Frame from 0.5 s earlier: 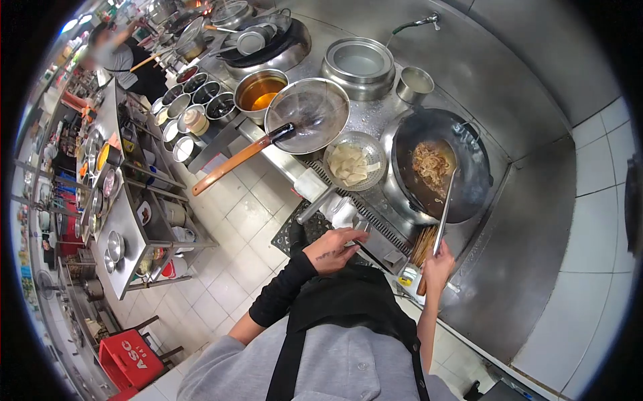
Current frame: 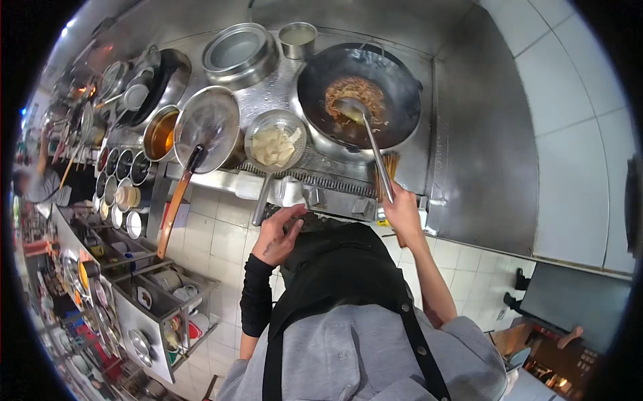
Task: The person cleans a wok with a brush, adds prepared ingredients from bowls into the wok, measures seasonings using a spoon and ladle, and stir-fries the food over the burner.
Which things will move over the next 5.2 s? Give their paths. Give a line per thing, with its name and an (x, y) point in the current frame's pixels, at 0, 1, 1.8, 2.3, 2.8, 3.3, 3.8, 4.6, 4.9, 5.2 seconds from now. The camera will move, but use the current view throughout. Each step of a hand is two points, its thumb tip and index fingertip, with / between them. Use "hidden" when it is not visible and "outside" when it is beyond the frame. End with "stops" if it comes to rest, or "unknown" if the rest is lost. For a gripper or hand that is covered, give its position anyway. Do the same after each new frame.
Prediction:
long metal ladle with wooden grip: (374, 148) (391, 128) (386, 128) (364, 128) (383, 149) (389, 155) (391, 129) (386, 122) (351, 98) (297, 92)
large mesh strainer with wooden handle: (199, 150) (199, 150) (199, 150) (199, 150) (199, 150) (199, 150) (199, 150) (186, 155) (142, 118) (114, 98)
left hand: (298, 222)/(303, 208) (292, 233)/(294, 222) (289, 230)/(292, 219) (301, 222)/(305, 212) (332, 185)/(335, 172) (353, 156)/(356, 148) (231, 208)/(221, 189) (183, 262)/(174, 255) (139, 219)/(132, 212) (105, 171)/(100, 165)
right hand: (389, 198)/(389, 190) (394, 156)/(393, 162) (397, 168)/(397, 171) (390, 171)/(389, 151) (405, 201)/(406, 179) (412, 214)/(414, 190) (394, 165)/(394, 157) (386, 163)/(386, 155) (344, 140)/(350, 129) (289, 126)/(295, 120)

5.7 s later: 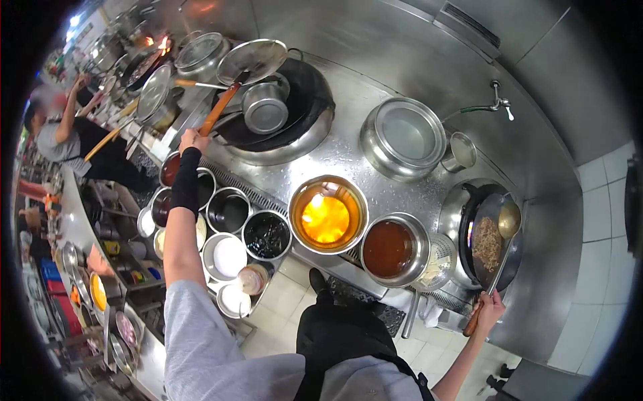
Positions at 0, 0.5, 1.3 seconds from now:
long metal ladle with wooden grip: (499, 269) (499, 267) (507, 293)
large mesh strainer with wooden handle: (243, 75) (251, 81) (334, 115)
left hand: (207, 138)/(201, 127) (205, 149)/(201, 136) (300, 197)/(299, 169)
right hand: (485, 292)/(485, 292) (487, 291)/(486, 289) (492, 310)/(490, 308)

